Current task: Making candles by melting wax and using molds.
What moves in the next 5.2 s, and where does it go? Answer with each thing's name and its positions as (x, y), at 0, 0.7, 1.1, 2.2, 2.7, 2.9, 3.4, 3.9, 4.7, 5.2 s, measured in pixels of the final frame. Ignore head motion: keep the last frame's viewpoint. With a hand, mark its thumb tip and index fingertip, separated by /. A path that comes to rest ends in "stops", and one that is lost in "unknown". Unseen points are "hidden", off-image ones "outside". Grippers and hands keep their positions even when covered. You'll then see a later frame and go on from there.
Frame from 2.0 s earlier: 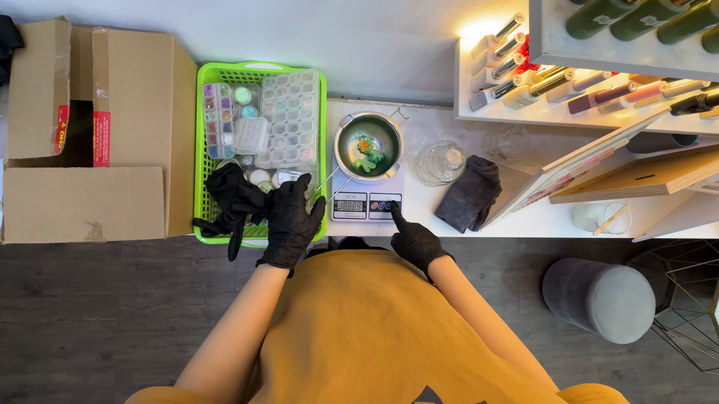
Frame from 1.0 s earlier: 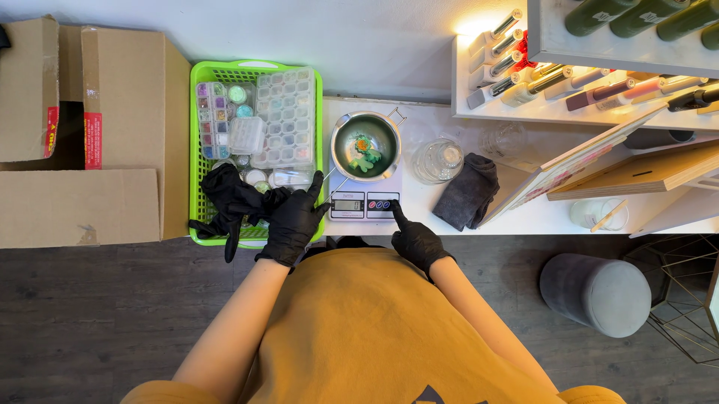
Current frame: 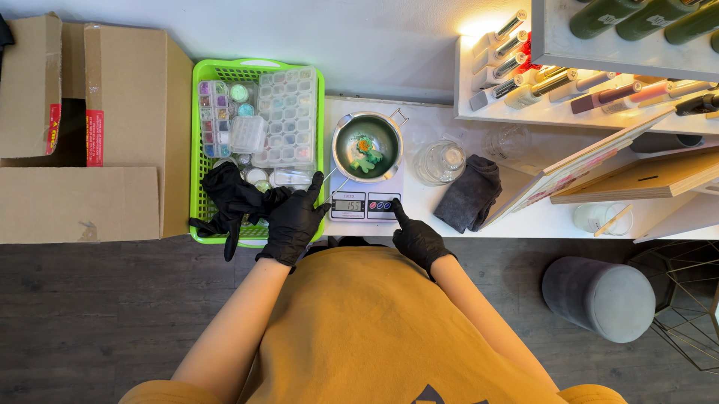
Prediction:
steel melting pot with wire handle: (367, 147) (367, 147) (367, 147) (367, 147) (357, 143) (362, 135) (361, 110) (412, 116) (585, 221) (617, 377)
left hand: (330, 207)/(320, 171) (326, 208)/(315, 173) (322, 208)/(309, 174) (324, 208)/(310, 174) (321, 198)/(311, 182) (326, 201)/(313, 186) (332, 200)/(319, 185) (340, 187)/(333, 173) (443, 186)/(447, 177) (513, 252)/(524, 251)
right hand: (398, 235)/(395, 197) (394, 232)/(390, 195) (389, 229)/(387, 194) (392, 229)/(387, 194) (386, 228)/(376, 194) (384, 225)/(372, 191) (375, 227)/(371, 197) (407, 235)/(398, 228) (459, 280)/(466, 276) (443, 332)/(442, 338)

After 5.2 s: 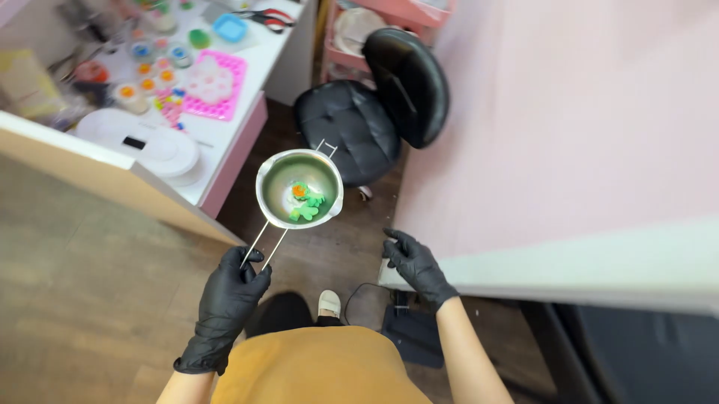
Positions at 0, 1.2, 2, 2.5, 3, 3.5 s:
steel melting pot with wire handle: (299, 189) (348, 79) (382, 37) (379, 31) (383, 24) (383, 22)
left hand: (268, 271)/(257, 259) (324, 145)/(318, 134) (358, 96)/(349, 85) (359, 94)/(346, 77) stops
right hand: (384, 247)/(386, 230) (396, 123)/(403, 117) (404, 72)/(397, 69) (407, 69)/(399, 63) (396, 98)/(393, 87) (398, 109)/(402, 104)

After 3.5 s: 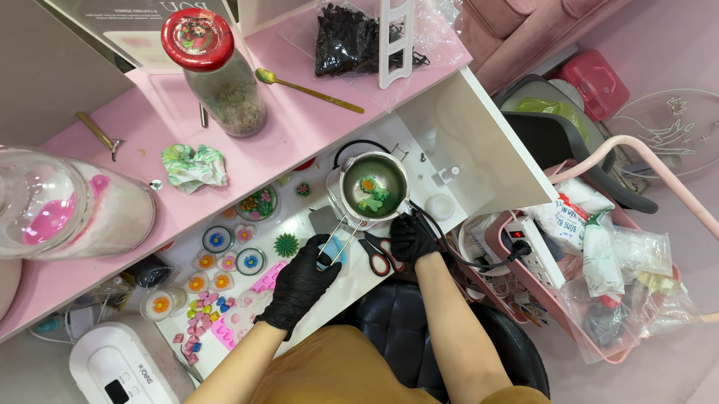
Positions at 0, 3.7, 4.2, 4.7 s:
steel melting pot with wire handle: (373, 186) hidden (357, 182) (357, 182)
long gold spoon: (310, 92) (358, 198) (398, 257) (441, 216)
left hand: (339, 267)/(329, 238) (396, 246)/(396, 237) (416, 299)/(414, 290) (388, 261)/(372, 237)

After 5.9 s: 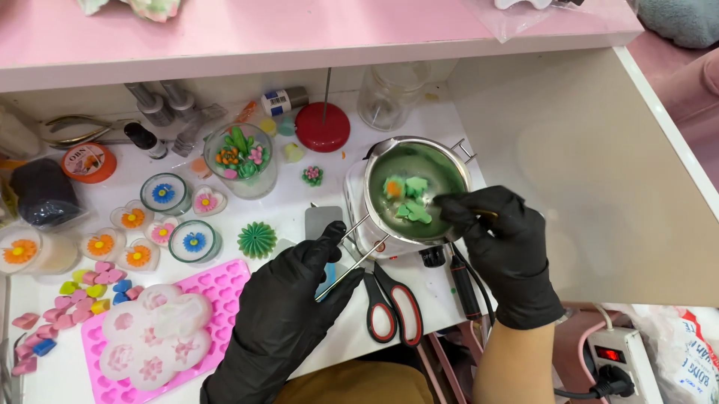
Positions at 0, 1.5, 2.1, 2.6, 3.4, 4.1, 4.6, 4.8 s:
steel melting pot with wire handle: (417, 191) (416, 176) stops
long gold spoon: (470, 210) (445, 213) stops
blue square silicone mold: (326, 276) (326, 276) (346, 301) (349, 310) (333, 294) (331, 288) (328, 288) (324, 282)
white square wax block: (266, 278) (266, 278) (316, 314) (316, 328) (303, 308) (302, 302) (296, 305) (293, 299)
left hand: (355, 283)/(339, 225) (305, 276)/(287, 282) (327, 312)/(312, 316) (318, 293)/(333, 283) (308, 285)/(310, 272) (298, 267)/(310, 259) (296, 264)/(318, 266) (293, 260)/(309, 263)
right hand: (463, 215)/(455, 206) (478, 264)/(503, 210) (370, 321)/(358, 301) (375, 306)/(375, 302) (363, 312)/(351, 302) (361, 299)/(351, 304) (365, 295)/(358, 289) (354, 295)/(346, 295)

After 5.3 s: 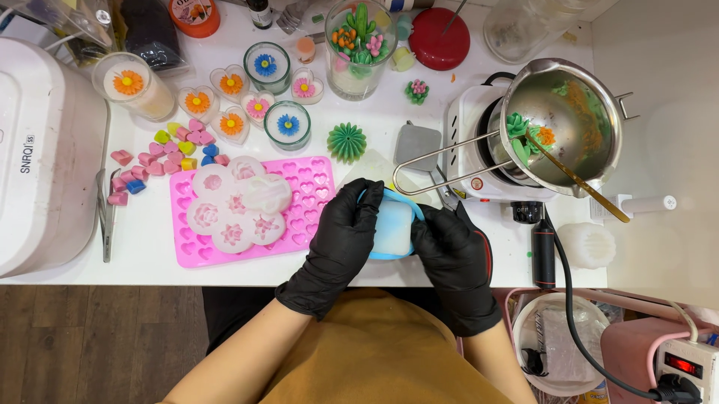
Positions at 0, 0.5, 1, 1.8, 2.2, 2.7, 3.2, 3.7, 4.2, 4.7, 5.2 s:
blue square silicone mold: (393, 224) (399, 227) (414, 225) (417, 231) (408, 228) (407, 227) (413, 226) (425, 230) (445, 242) (627, 124) (583, 134)
white square wax block: (392, 229) (395, 234) (400, 237) (398, 234) (379, 216) (375, 212) (371, 208) (321, 188) outside hidden hidden
left hand: (377, 200)/(377, 187) (379, 200)/(388, 193) (434, 263)/(391, 185) (416, 237)/(404, 195) (392, 220)/(389, 195) (382, 206)/(377, 193) (367, 202)/(364, 195) (295, 179)/(316, 165) outside (595, 142)/(690, 33) (549, 123)/(589, 81)
right hand: (417, 229)/(424, 210) (426, 232)/(426, 217) (430, 248)/(437, 227) (439, 256)/(439, 229) (429, 244)/(421, 232) (434, 242)/(425, 237) (439, 246)/(431, 238) (445, 245)/(439, 229) (479, 257)/(472, 242) (682, 145)/outside (608, 156)/(617, 134)

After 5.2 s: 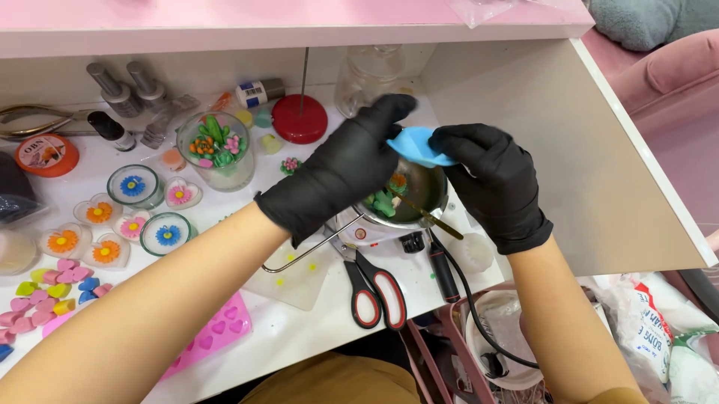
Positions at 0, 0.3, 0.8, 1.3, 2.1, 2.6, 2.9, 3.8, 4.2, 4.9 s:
blue square silicone mold: (424, 146) (431, 136) (432, 152) (422, 154) (417, 124) (411, 141) (411, 149) (414, 140) (411, 142) (422, 158)
left hand: (397, 144)/(411, 106) (397, 112)/(415, 126) (424, 132)/(421, 136) (411, 148)/(400, 128) (400, 141)/(397, 104) (399, 147)/(396, 127) (397, 149)/(403, 137) (392, 148)/(393, 135) (387, 162)/(406, 143) (411, 169)/(431, 111)
right hand: (447, 157)/(441, 141) (446, 152)/(431, 141) (446, 157)/(448, 127) (430, 149)/(442, 131) (436, 141)/(420, 145) (412, 164)/(423, 114) (418, 165)/(421, 151) (435, 170)/(419, 170) (437, 181)/(425, 160) (453, 184)/(450, 159)

